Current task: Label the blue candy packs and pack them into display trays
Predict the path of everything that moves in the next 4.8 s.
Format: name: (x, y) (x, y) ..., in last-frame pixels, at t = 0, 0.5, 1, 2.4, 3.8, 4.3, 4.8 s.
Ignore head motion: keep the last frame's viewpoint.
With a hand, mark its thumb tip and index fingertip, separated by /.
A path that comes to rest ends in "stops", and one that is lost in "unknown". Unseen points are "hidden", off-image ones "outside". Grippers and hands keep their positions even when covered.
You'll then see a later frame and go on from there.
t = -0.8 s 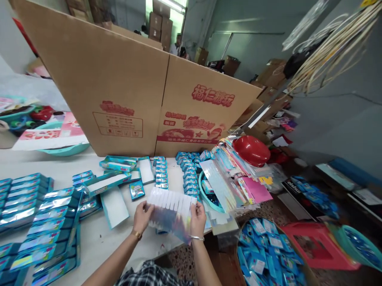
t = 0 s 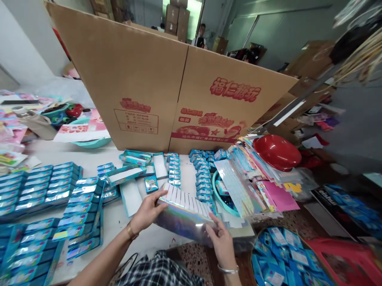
holographic sticker sheet with white backing: (184, 214) (187, 219) (177, 212) (185, 218) (167, 231) (173, 221) (173, 221)
small holographic label: hidden hidden hidden hidden (193, 175) (194, 159) (194, 148)
left hand: (168, 203)/(168, 192) (175, 192)/(173, 196) (181, 189)/(179, 190) (184, 181)/(181, 183) (171, 178)/(169, 176) (193, 157)/(192, 163) (191, 147)/(191, 150)
right hand: (207, 226)/(209, 214) (228, 222)/(227, 224) (204, 212)/(206, 202) (228, 213)/(229, 221) (199, 173)/(199, 175) (198, 156)/(198, 159) (198, 147)/(198, 148)

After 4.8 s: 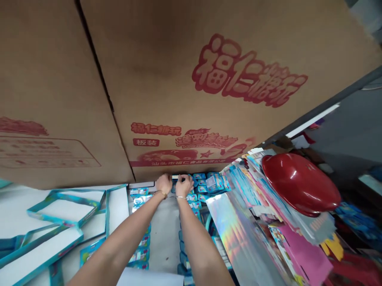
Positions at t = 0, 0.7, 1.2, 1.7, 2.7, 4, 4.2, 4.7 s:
holographic sticker sheet with white backing: (150, 278) (150, 278) (150, 278) (150, 278) outside outside outside (245, 245)
blue candy pack: (93, 252) (93, 252) (93, 252) (93, 252) outside outside stops
left hand: (171, 176)/(171, 178) (172, 177)/(172, 179) (173, 178)/(172, 181) (166, 198)/(166, 194) outside unknown
right hand: (182, 177)/(181, 177) (182, 178)/(180, 177) (184, 179)/(181, 175) (187, 185)/(186, 183) outside unknown

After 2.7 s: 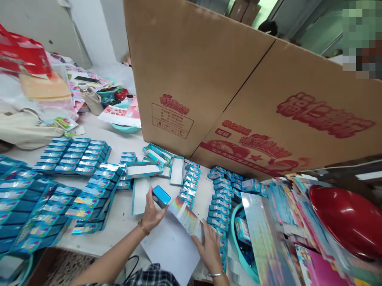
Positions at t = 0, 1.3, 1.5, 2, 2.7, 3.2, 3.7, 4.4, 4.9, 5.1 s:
holographic sticker sheet with white backing: (174, 242) (230, 252) (277, 250) (266, 223) (285, 243) stops
blue candy pack: (161, 196) (166, 204) stops
blue display tray with white interior: (141, 195) (141, 195) (141, 195) (141, 195) (141, 195) (142, 197) (135, 234) (140, 230) stops
row of blue candy packs: hidden (179, 230) (179, 230) (179, 230) (179, 230) (179, 230) (179, 230) (179, 230) (181, 236) (169, 254)
right hand: (195, 235)/(201, 219) outside outside (264, 249)/(278, 241) (189, 274)/(185, 263) (142, 214)/(147, 204) (133, 266)/(135, 255) (195, 234)/(196, 224) (191, 232)/(190, 221) (180, 246)/(182, 232)

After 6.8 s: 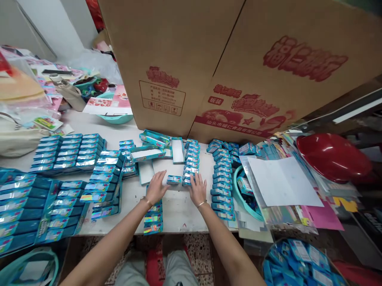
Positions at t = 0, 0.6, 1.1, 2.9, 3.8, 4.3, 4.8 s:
blue candy pack: (174, 180) (179, 201) (174, 200) hidden hidden hidden hidden
blue display tray with white interior: (153, 213) (153, 213) (150, 213) (127, 214) stops
row of blue candy packs: (153, 218) (153, 218) (150, 220) (126, 221) stops
blue candy pack: (188, 183) (183, 194) (178, 192) hidden hidden hidden hidden
blue display tray with white interior: (146, 172) (146, 172) (146, 172) hidden (176, 202) stops
row of blue candy packs: (192, 164) (192, 164) (192, 164) (192, 164) (192, 164) (193, 166) (192, 193)
left hand: (168, 185)/(167, 172) (173, 204)/(175, 184) (142, 193)/(142, 185) (119, 230)/(123, 226) (174, 189)/(165, 184) (188, 158)/(189, 155) (183, 181)/(184, 172)
right hand: (192, 185)/(191, 175) (185, 195)/(183, 187) (179, 201)/(175, 184) unknown

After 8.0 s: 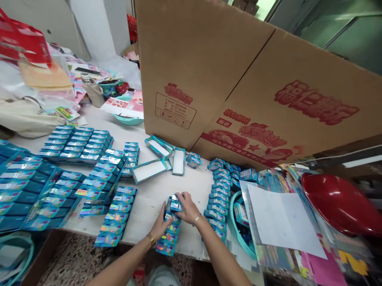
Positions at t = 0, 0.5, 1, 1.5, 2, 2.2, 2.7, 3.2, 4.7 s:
blue display tray with white interior: (169, 228) (168, 227) (169, 224) (168, 228) (144, 213) (144, 210) (147, 214) stops
row of blue candy packs: (168, 236) (167, 235) (168, 233) (165, 238) (141, 221) (141, 219) (144, 221) stops
pair of blue candy packs: (175, 203) (173, 204) (173, 203) (172, 206) (147, 193) stops
blue display tray with white interior: (149, 170) (149, 170) (149, 170) (149, 170) (149, 169) (156, 170) (182, 216) (183, 215) hidden
left hand: (171, 216)/(165, 202) (170, 217)/(167, 201) (172, 204)/(168, 193) (171, 204)/(168, 196) (155, 217)/(151, 199) (157, 221)/(155, 203) (188, 211)/(185, 197) (215, 220)/(208, 208) unknown
right hand: (177, 212)/(176, 193) (170, 212)/(172, 195) (180, 200)/(179, 193) (180, 202)/(180, 196) (156, 171)/(162, 173) (162, 172)/(162, 173) (200, 228)/(201, 221) (233, 225)/(224, 217) unknown

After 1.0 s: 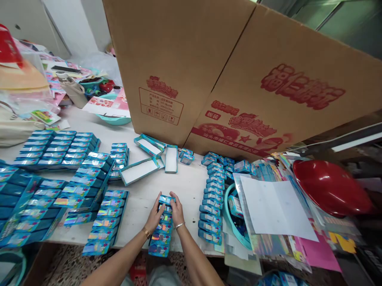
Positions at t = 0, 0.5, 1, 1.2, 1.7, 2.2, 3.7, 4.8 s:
blue display tray with white interior: (162, 226) (161, 230) (134, 217) (135, 214) (138, 218) stops
row of blue candy packs: (161, 234) (159, 240) (132, 226) (132, 223) (135, 225) stops
pair of blue candy packs: (166, 203) (165, 206) (137, 196) stops
blue display tray with white interior: (139, 171) (139, 171) (139, 171) (147, 171) (175, 216) (177, 214) hidden (173, 217)
row of blue candy packs: (210, 224) (210, 224) (210, 224) (210, 224) (210, 224) (213, 224) hidden (171, 223)
left hand: (164, 204)/(160, 193) (163, 205)/(161, 196) (145, 220)/(140, 202) (149, 224)/(146, 206) (180, 211)/(177, 196) (209, 216)/(203, 204) unknown
right hand: (172, 199)/(172, 192) (173, 201)/(173, 195) (146, 172)/(154, 173) (153, 172)/(153, 173) (194, 226)/(195, 219) (227, 219)/(219, 211) unknown

